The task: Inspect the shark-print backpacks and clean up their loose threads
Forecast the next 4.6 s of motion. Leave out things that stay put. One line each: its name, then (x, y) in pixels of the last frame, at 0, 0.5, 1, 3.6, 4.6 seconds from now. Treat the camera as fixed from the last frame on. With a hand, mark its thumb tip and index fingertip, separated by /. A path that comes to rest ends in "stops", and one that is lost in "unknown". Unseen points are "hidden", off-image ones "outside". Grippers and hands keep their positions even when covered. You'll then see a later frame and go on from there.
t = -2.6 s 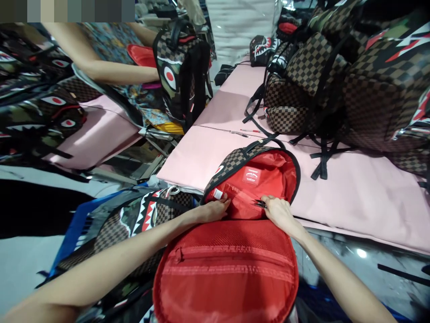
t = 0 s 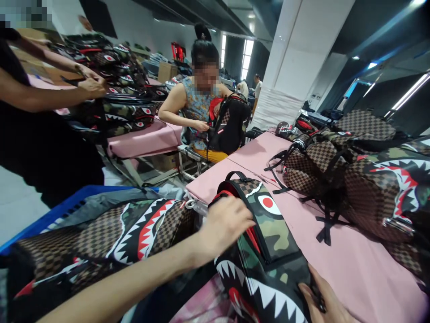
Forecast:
checkered camo shark-print backpack: (259, 256) (246, 245) (237, 241) (287, 223) (262, 265)
small black thread snips: (317, 296) (292, 259) (284, 252) hidden hidden
left hand: (253, 228)/(247, 226) (272, 253)/(271, 253) (261, 263)/(257, 255) (254, 249)/(249, 248) (273, 264)/(293, 248)
right hand: (305, 286)/(306, 265) (293, 261)/(285, 242) (277, 250)/(275, 252) unknown

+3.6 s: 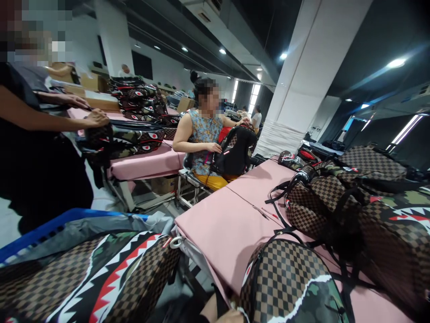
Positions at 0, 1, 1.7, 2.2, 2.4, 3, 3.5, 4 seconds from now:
checkered camo shark-print backpack: (292, 287) outside outside outside outside outside outside outside

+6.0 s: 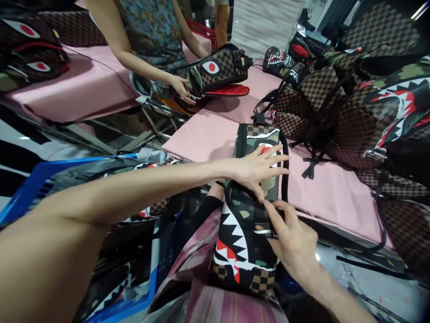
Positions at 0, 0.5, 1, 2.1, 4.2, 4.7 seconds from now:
checkered camo shark-print backpack: (252, 211) (251, 216) (263, 209) (268, 207) (272, 200) (274, 207)
small black thread snips: (265, 232) (263, 232) (274, 246) (278, 272) hidden (304, 235)
left hand: (265, 197)/(290, 176) (270, 197)/(291, 189) (254, 213)/(248, 220) (263, 239)/(258, 241) (262, 244)/(262, 247) (276, 240)/(272, 241)
right hand: (269, 224)/(264, 204) (262, 230)/(262, 235) (271, 239)/(263, 239) (276, 258)/(262, 244) unknown

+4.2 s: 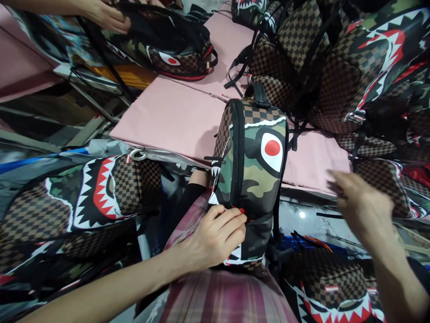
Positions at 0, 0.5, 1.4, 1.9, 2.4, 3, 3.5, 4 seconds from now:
checkered camo shark-print backpack: (250, 179) (251, 188) (249, 204) (246, 174) (295, 178) (230, 103) (207, 54) (212, 75)
small black thread snips: hidden (285, 212) (292, 204) (336, 180) (422, 133) (320, 63) hidden (319, 2)
left hand: (241, 229)/(242, 231) (255, 222)/(252, 224) (259, 234)/(253, 233) (259, 200)/(250, 180) (258, 185)/(269, 153) (199, 117)/(196, 98) (176, 42)/(178, 21) outside

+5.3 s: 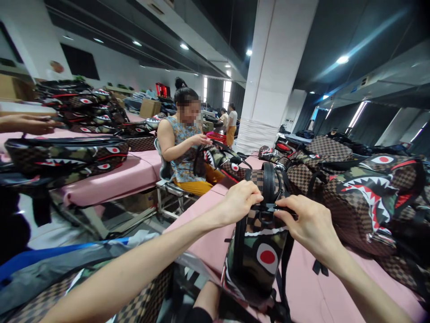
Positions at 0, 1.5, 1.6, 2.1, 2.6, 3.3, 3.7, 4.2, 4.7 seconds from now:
checkered camo shark-print backpack: (257, 242) (283, 250) (293, 252) (301, 262) (304, 268) (306, 269) (312, 274) (318, 276) (316, 275)
small black thread snips: (282, 210) (331, 238) (335, 239) (360, 251) (347, 246) (328, 245) (330, 248) stops
left hand: (261, 196)/(259, 203) (287, 162)/(285, 165) (297, 167)/(294, 166) (319, 224)/(310, 223) (302, 189)/(298, 190) (304, 193)/(299, 193) (306, 194)/(300, 195) (315, 199)/(309, 200) (314, 236)/(309, 247)
right hand: (279, 209)/(276, 208) (318, 231)/(310, 224) (325, 235)/(314, 227) (344, 243)/(331, 241) (337, 245)/(330, 233) (331, 248)/(323, 241) (336, 256)/(328, 250) (337, 251)/(328, 247) (336, 253)/(326, 247)

